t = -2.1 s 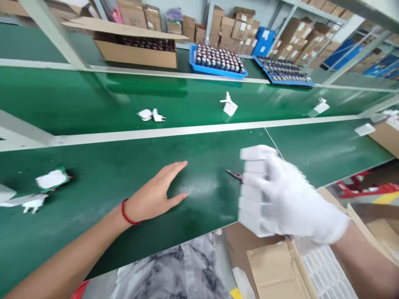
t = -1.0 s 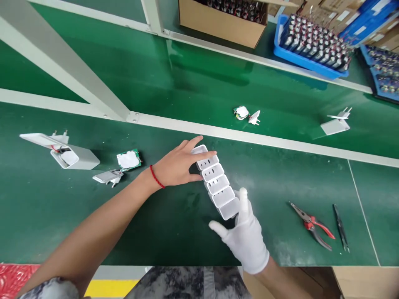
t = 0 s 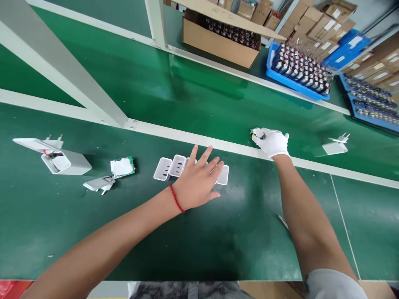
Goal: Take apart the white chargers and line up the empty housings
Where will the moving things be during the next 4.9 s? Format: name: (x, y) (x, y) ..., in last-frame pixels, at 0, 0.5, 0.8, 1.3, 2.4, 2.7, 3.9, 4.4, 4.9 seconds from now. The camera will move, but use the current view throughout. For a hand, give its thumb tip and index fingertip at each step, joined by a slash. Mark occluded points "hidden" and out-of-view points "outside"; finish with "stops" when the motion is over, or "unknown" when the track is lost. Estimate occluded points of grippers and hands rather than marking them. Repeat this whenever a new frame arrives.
white charger housing: (223, 174) (241, 211) (236, 222) (231, 222) (230, 221) (228, 220) (229, 217) (229, 219) (228, 216)
circuit board with wired plug cap: (257, 135) (281, 197) (284, 227) (250, 241) (233, 219) (230, 217) (231, 211) (233, 217) (231, 215)
left hand: (219, 192)/(223, 165) (241, 220)/(232, 199) (240, 239)/(228, 219) (231, 231)/(232, 210) (229, 226)/(232, 208) (228, 225)/(232, 209) (232, 226)/(233, 209) (231, 225)/(231, 210) (230, 223)/(231, 207)
right hand: (254, 137)/(259, 133) (277, 206)/(279, 181) (278, 232)/(281, 204) (250, 241)/(252, 224) (246, 228)/(249, 229) (240, 229)/(238, 220) (233, 218)/(235, 205) (236, 218)/(235, 204) (236, 214)/(235, 201)

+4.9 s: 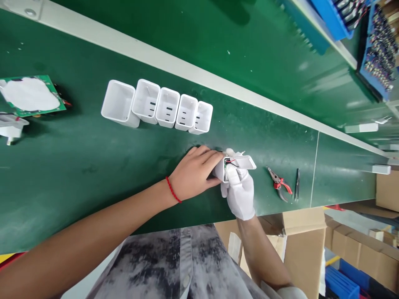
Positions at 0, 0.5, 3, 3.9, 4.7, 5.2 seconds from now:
white charger housing: (221, 169) (221, 169) (310, 90) stops
white charger housing: (203, 118) (203, 118) (203, 118) (203, 118) (209, 164) (208, 165)
circuit board with wired plug cap: (229, 166) (229, 165) (322, 77) stops
circuit board with wired plug cap: (32, 95) (32, 95) (29, 124) hidden (231, 168) (225, 168)
right hand: (229, 168)/(227, 155) (228, 163)/(225, 154) (197, 163)/(175, 160) unknown

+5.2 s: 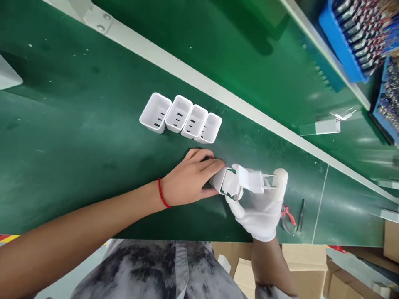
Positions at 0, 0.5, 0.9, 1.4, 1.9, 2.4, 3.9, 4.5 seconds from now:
white charger housing: (219, 180) (219, 183) (218, 186) (219, 187) (218, 184) (221, 180) (221, 176) (244, 176)
circuit board with wired plug cap: (231, 180) (229, 186) (227, 191) (228, 192) (226, 187) (229, 180) (231, 172) (257, 156)
left hand: (218, 186)/(224, 167) (216, 185)/(224, 168) (218, 184)/(224, 169) (219, 183)/(225, 168) (221, 184)/(226, 169) (220, 183)/(226, 167) (220, 183)/(225, 165) (236, 223)/(255, 184)

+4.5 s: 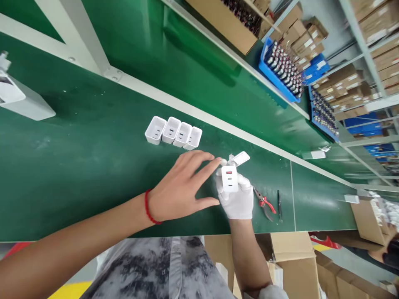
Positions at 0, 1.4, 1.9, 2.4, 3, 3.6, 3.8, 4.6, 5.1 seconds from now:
white charger housing: (229, 179) (250, 120) stops
circuit board with wired plug cap: (238, 160) (251, 112) stops
white charger with open plug cap: (25, 100) outside (188, 195) (207, 180) (207, 175) (205, 176) (205, 176) (215, 197) (214, 209)
red-handled pliers: (264, 203) (264, 203) (264, 203) (267, 203) (230, 197) (226, 194) (226, 193) (242, 208) (243, 218)
left hand: (218, 195)/(223, 162) (31, 107)/outside (190, 198)/(193, 181) (210, 186)/(213, 171) (205, 178)/(213, 166) (201, 176)/(211, 167) (200, 176)/(210, 168) (211, 202)/(215, 184) (212, 213)/(214, 196)
right hand: (234, 173)/(224, 162) (239, 115)/(255, 103) (255, 193)/(261, 177) (266, 208)/(266, 217) (236, 205)/(229, 196) (232, 196)/(235, 198) (234, 194)/(236, 199) (254, 204)/(250, 209) (258, 211)/(254, 219)

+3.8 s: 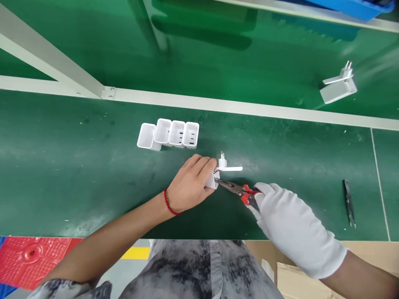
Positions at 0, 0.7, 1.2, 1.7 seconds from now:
white charger with open plug cap: (212, 179) (223, 204) (221, 223) (234, 183)
red-handled pliers: (246, 194) (268, 215) (270, 231) (257, 198)
left hand: (207, 178)/(216, 167) (218, 212)/(221, 190) (216, 229)/(220, 206) (212, 188)/(218, 181)
right hand: (255, 196)/(261, 201) (287, 211)/(282, 217) (294, 223)/(289, 232) (267, 199)/(265, 201)

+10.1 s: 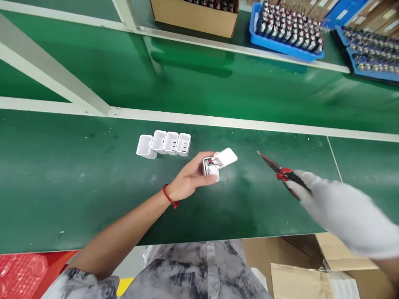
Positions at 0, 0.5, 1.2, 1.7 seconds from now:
white charger with open plug cap: (211, 169) (216, 179) (210, 178) (227, 177)
left hand: (216, 176)/(216, 156) (222, 198)/(222, 165) (205, 191)/(206, 169) (195, 178)/(196, 164)

